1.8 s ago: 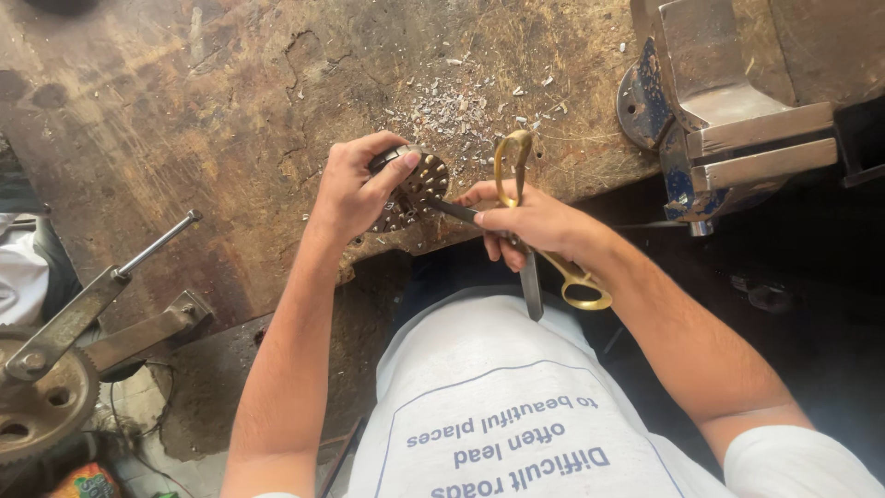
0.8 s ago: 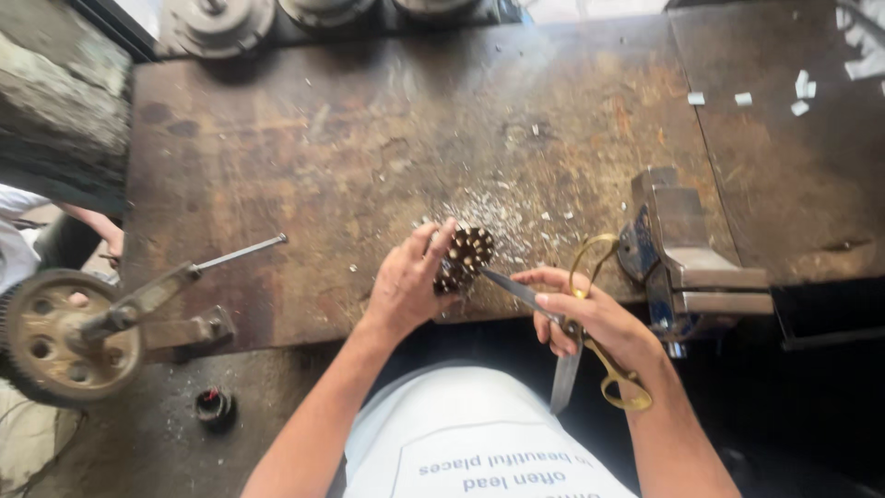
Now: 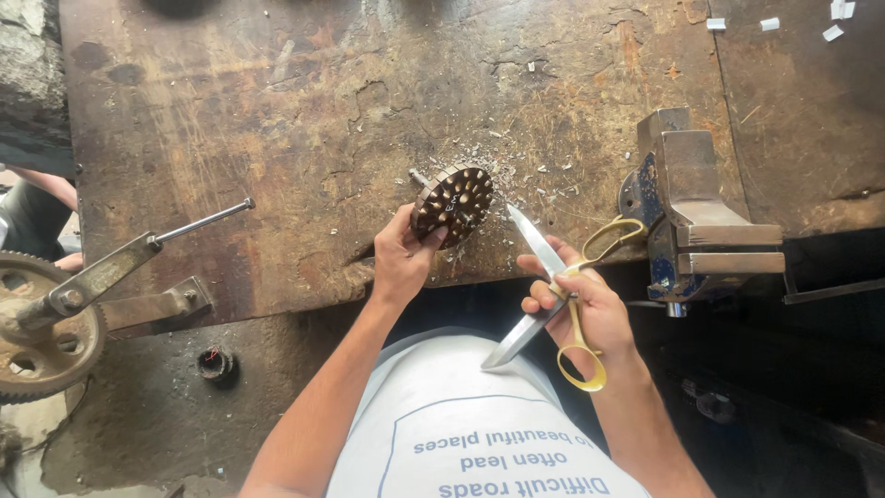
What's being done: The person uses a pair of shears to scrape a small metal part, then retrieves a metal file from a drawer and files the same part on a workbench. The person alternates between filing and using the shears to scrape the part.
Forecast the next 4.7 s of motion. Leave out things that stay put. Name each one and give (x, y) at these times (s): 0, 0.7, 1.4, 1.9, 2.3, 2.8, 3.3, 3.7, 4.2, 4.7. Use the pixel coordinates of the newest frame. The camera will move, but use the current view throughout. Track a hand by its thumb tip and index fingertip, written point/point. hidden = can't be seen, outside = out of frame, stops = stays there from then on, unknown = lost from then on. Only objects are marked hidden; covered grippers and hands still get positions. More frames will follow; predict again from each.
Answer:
round slotted metal stator with shaft: (454, 205) (458, 203) (470, 191) (458, 205) (459, 203) (462, 204) (452, 211) (453, 217) (446, 213) (443, 215)
brass-handled shears: (564, 288) (519, 263) (477, 232) (533, 223) (525, 206) (552, 207) (523, 207) (542, 209) (536, 199) (490, 239)
left hand: (444, 230)/(438, 210) (443, 225)/(437, 202) (451, 217)/(443, 201) (458, 183)/(458, 168) (460, 181)/(463, 166) (453, 170)/(459, 166) (467, 173)/(469, 176) (477, 168)/(472, 171) (470, 180)/(466, 185) (473, 180)/(463, 185)
right hand: (562, 276)/(546, 240) (505, 257)/(486, 227) (483, 236)/(481, 233) (513, 223)/(504, 216) (515, 219)/(513, 210) (538, 202)/(511, 189) (508, 219)/(506, 212) (520, 204)/(501, 191) (521, 204)/(496, 188) (519, 237)/(497, 210)

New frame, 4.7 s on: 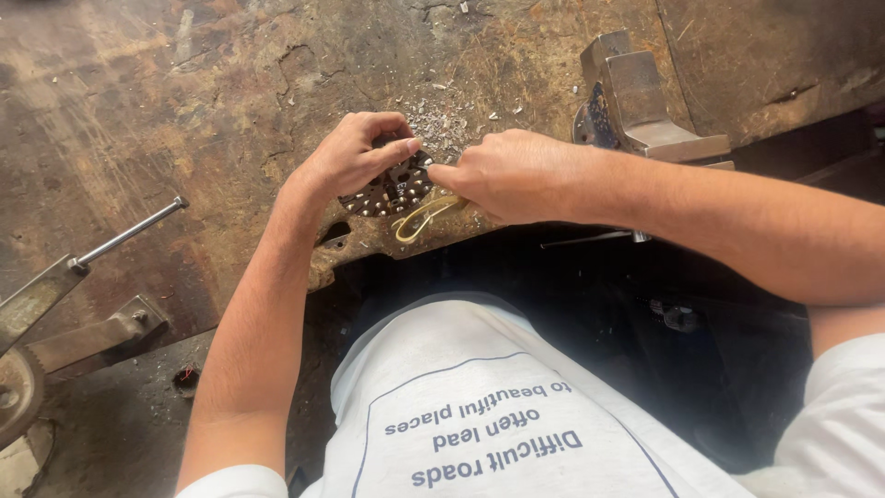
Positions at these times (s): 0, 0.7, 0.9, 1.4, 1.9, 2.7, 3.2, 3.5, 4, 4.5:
round slotted metal stator with shaft: (394, 185) (394, 182) (397, 179) (401, 183) (401, 178) (410, 143) (419, 140) (435, 135) (322, 221) (411, 306)
brass-handled shears: (449, 205) (458, 178) (486, 154) (495, 145) (496, 180) (523, 138) (527, 204) (569, 181) (535, 108) (546, 145)
left hand: (420, 142)/(410, 148) (417, 127)/(412, 137) (415, 134)/(413, 145) (418, 131)/(417, 142) (418, 127)/(429, 125) (399, 180)/(382, 144) (409, 184)/(399, 164) (428, 172)/(421, 157) (316, 252)/(307, 230) (393, 321)/(395, 307)
right hand: (480, 198)/(451, 172) (487, 192)/(471, 182) (499, 173)/(482, 168) (487, 157)/(471, 147) (474, 199)/(479, 195) (491, 141)/(473, 123) (495, 204)/(468, 177) (542, 187)/(556, 140) (524, 113)/(559, 53) (510, 219)/(533, 173)

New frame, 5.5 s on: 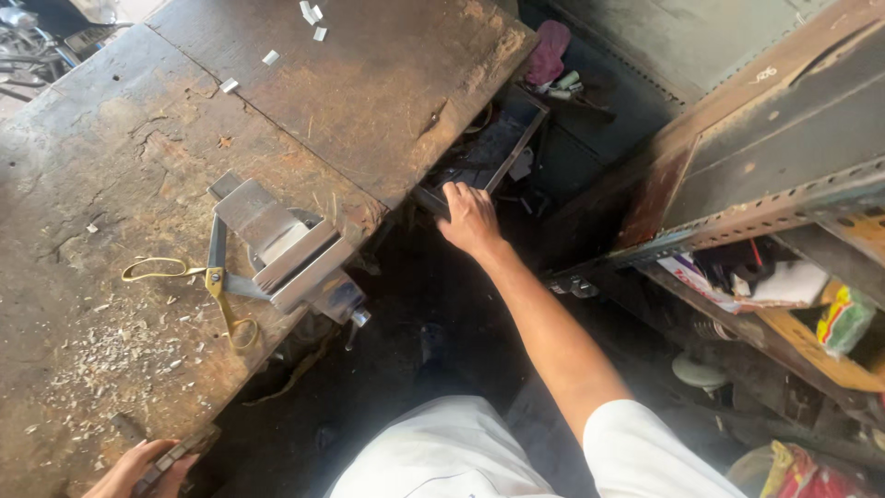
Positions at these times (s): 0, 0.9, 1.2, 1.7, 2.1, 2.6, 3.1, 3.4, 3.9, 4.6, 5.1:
round slotted metal stator with shaft: (172, 458) (161, 482) (166, 484) (180, 481) (178, 474) (176, 468) (179, 432) (150, 429) (139, 434) (145, 426) (154, 430)
long metal file: hidden hidden hidden hidden hidden hidden (497, 166) (542, 286) (295, 385) (177, 396) (346, 483)
tool drawer: (487, 149) (498, 167) stops
left hand: (184, 451)/(166, 441) (169, 464)/(137, 451) (167, 487)/(143, 469) (182, 462)/(156, 448) (182, 470)/(155, 455) (192, 468)/(167, 446) (201, 424)/(178, 416) (173, 419)/(154, 421) (157, 430)/(143, 423) (164, 425)/(144, 420) (172, 430)/(145, 425)
right hand: (443, 214)/(449, 192) (480, 258)/(486, 250) (484, 244)/(492, 240) (461, 209)/(477, 198) (485, 178)/(503, 142) (488, 141)/(483, 140) (502, 170)/(494, 176) (545, 312)/(532, 313) (314, 491)/(341, 420) outside/(223, 439) (238, 453)/(229, 447)

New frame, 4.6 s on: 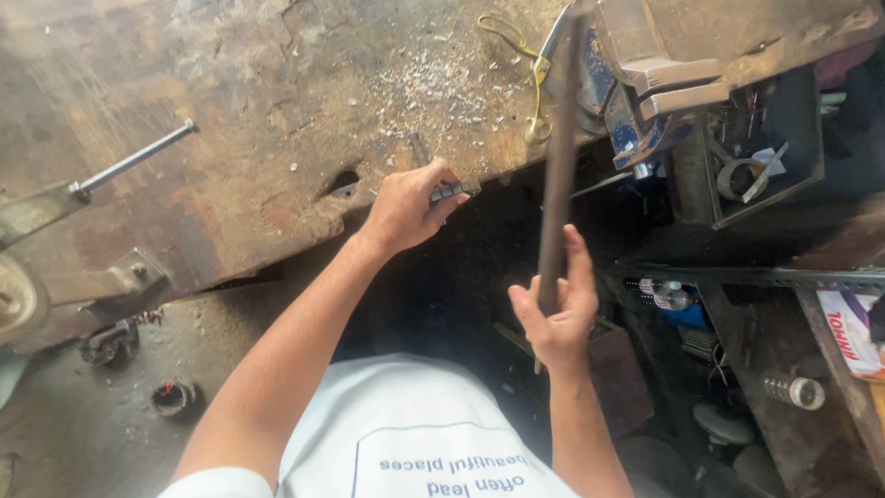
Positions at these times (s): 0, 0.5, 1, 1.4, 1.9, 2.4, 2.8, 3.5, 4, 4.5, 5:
long metal file: (560, 173) (639, 322) (575, 343) (532, 323) (496, 305) (481, 284) (477, 291) (537, 344) (784, 408) (551, 277) (571, 222)
left hand: (463, 200)/(450, 186) (461, 208)/(447, 191) (459, 210)/(449, 190) (456, 210)/(463, 167) (449, 210)/(465, 166) (453, 212)/(469, 163) (448, 211)/(464, 161) (456, 197)/(453, 180) (460, 198)/(448, 181) (457, 195)/(451, 178) (466, 191)/(455, 180)
right hand: (519, 292)/(567, 230) (535, 253)/(516, 246) (513, 253)/(501, 236) (490, 243)/(482, 222) (444, 267)/(439, 251) (474, 313)/(471, 315) (472, 304)/(470, 312) (540, 346)/(518, 352) (850, 466)/(753, 378) (547, 303)/(577, 255) (567, 210)/(576, 180)

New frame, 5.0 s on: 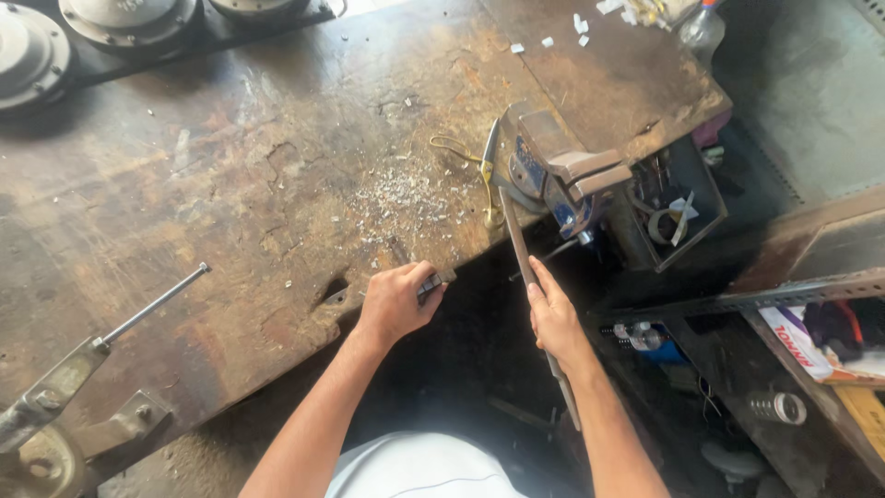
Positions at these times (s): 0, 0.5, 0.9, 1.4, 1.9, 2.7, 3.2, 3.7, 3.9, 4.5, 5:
brass-handled shears: (487, 169) (477, 144) (476, 137) (463, 95) (456, 104) (490, 100) stops
long metal file: (535, 293) (513, 203) (506, 236) (505, 194) (485, 188) (487, 298) (459, 278) (441, 268) (481, 332) (493, 374) (497, 351)
right hand: (530, 284)/(530, 257) (506, 184)/(503, 166) (499, 222)/(495, 204) (496, 177)/(493, 163) (473, 172)/(477, 158) (489, 304)/(486, 273) (457, 262)/(455, 243) (441, 261)/(434, 236) (487, 332)/(478, 301) (487, 379)/(479, 346) (490, 345)/(478, 310)

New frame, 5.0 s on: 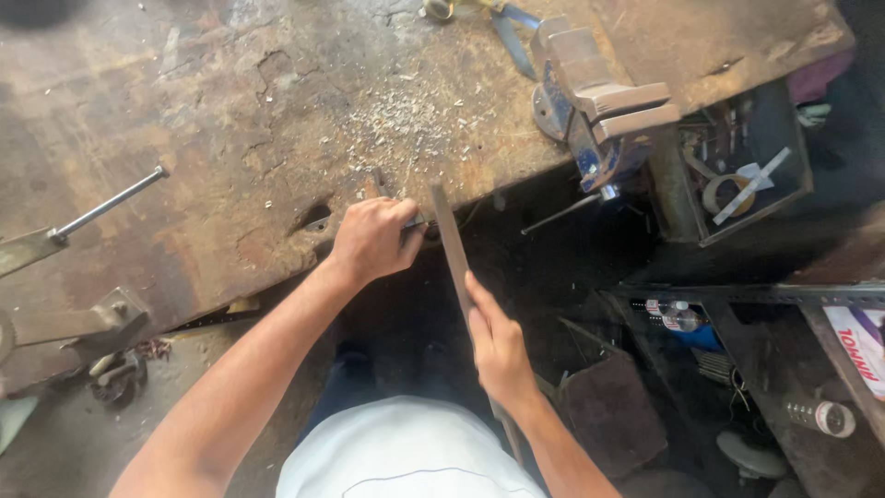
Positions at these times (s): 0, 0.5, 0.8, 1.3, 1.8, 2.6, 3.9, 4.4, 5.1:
round slotted metal stator with shaft: (412, 225) (409, 243) (405, 235) (395, 234) (401, 237) (387, 222) (393, 236) hidden hidden
long metal file: (476, 318) (468, 295) (448, 239) (431, 263) (445, 319) (434, 214) (458, 184) hidden hidden
right hand: (468, 311)/(461, 272) (470, 287)/(462, 255) (444, 243)/(443, 214) (437, 259)/(438, 226) (449, 301)/(446, 264) (434, 207)/(432, 180) (458, 220)/(489, 182) outside/(316, 283) (338, 432)/(321, 307)

